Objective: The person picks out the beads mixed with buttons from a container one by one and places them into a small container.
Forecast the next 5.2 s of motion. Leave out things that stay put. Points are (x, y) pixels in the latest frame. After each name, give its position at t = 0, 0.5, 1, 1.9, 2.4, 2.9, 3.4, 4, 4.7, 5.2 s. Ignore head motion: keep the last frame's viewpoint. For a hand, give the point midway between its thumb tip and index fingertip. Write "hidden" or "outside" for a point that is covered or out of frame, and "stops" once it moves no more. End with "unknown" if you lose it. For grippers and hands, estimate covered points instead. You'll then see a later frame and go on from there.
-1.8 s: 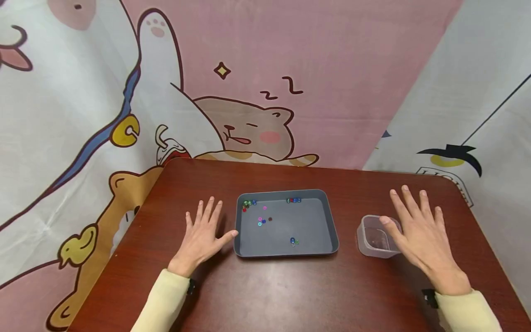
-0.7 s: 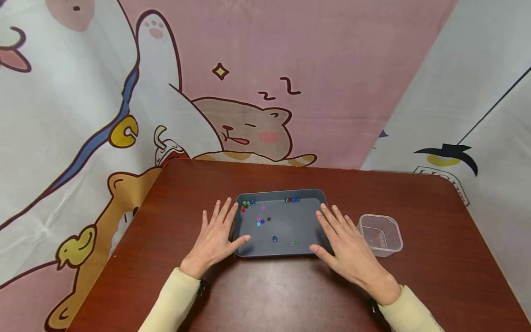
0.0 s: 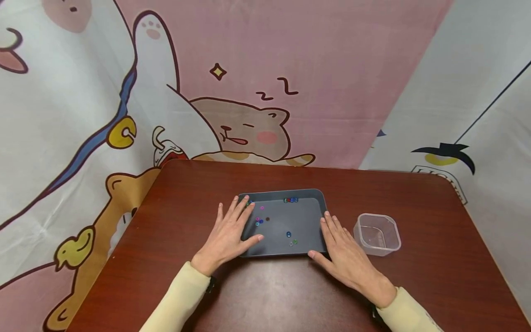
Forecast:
blue glass marble: (288, 234) (288, 234) hidden hidden (286, 234) (282, 235) (283, 237) (285, 236) (327, 227) (363, 228)
left hand: (264, 221) (283, 227) (285, 232) (297, 239) (294, 238) (290, 239) (290, 239) (292, 237) (333, 229) (369, 230)

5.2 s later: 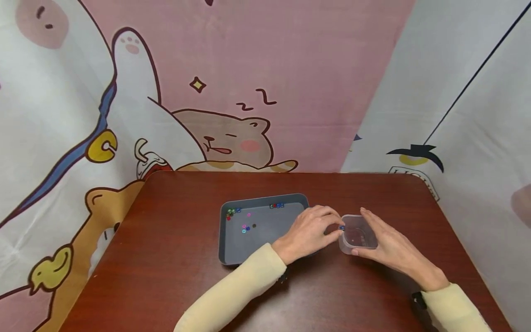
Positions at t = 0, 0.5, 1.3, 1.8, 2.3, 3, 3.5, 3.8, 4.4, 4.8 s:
left hand: (350, 230) (359, 231) (352, 226) (309, 213) (277, 208) (280, 210) (282, 209) (281, 209) (279, 212) (278, 215)

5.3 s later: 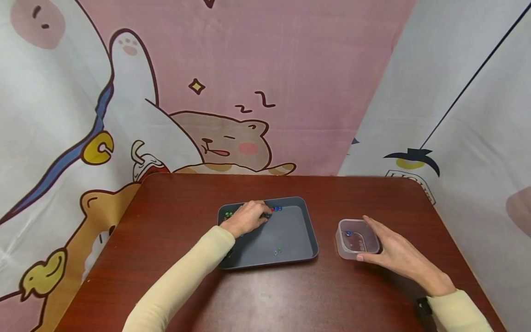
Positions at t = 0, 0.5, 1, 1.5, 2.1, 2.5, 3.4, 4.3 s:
green glass marble: (269, 215) (270, 217) (281, 213) (318, 222) (352, 239) (357, 239) hidden (344, 234)
left hand: (276, 218) (277, 217) (289, 216) (326, 224) (360, 241) (364, 241) (361, 238) (338, 221)

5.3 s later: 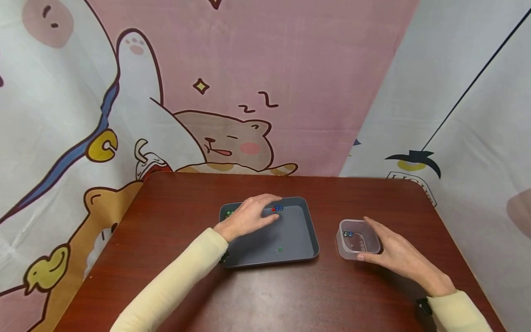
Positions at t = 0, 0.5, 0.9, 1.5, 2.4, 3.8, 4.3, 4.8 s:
deep blue glass marble: (277, 208) (277, 208) (277, 208) (276, 210) (275, 212) (275, 217) (283, 216) (301, 221)
left hand: (287, 209) (288, 212) (287, 214) (287, 214) (283, 214) (282, 219) (290, 217) (309, 223)

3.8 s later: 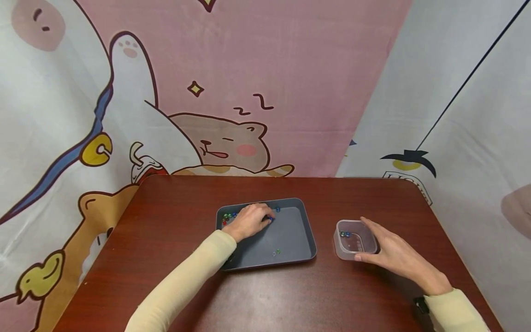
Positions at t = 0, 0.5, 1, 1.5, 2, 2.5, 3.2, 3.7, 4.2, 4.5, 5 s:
deep blue glass marble: (272, 219) (280, 217) (298, 222) (322, 230) (345, 234) (350, 237) (345, 235) stops
left hand: (280, 220) (287, 219) (306, 224) (330, 232) (354, 237) (358, 239) (355, 237) (336, 225) (307, 219) (297, 217) (286, 216)

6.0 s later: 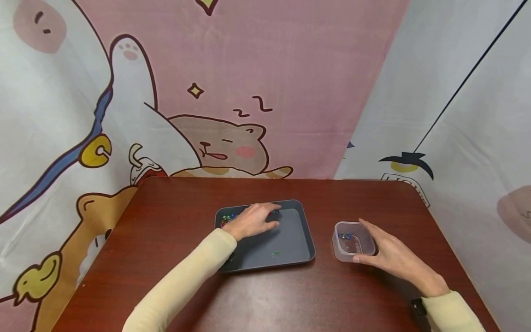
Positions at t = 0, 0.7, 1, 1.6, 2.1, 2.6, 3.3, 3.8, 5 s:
blue glass marble: (277, 212) (277, 212) (277, 213) (278, 217) (278, 220) (281, 221) (301, 221) (330, 229) (355, 240)
left hand: (286, 216) (286, 214) (285, 217) (287, 220) (286, 222) (289, 222) (309, 225) (337, 231) (363, 242)

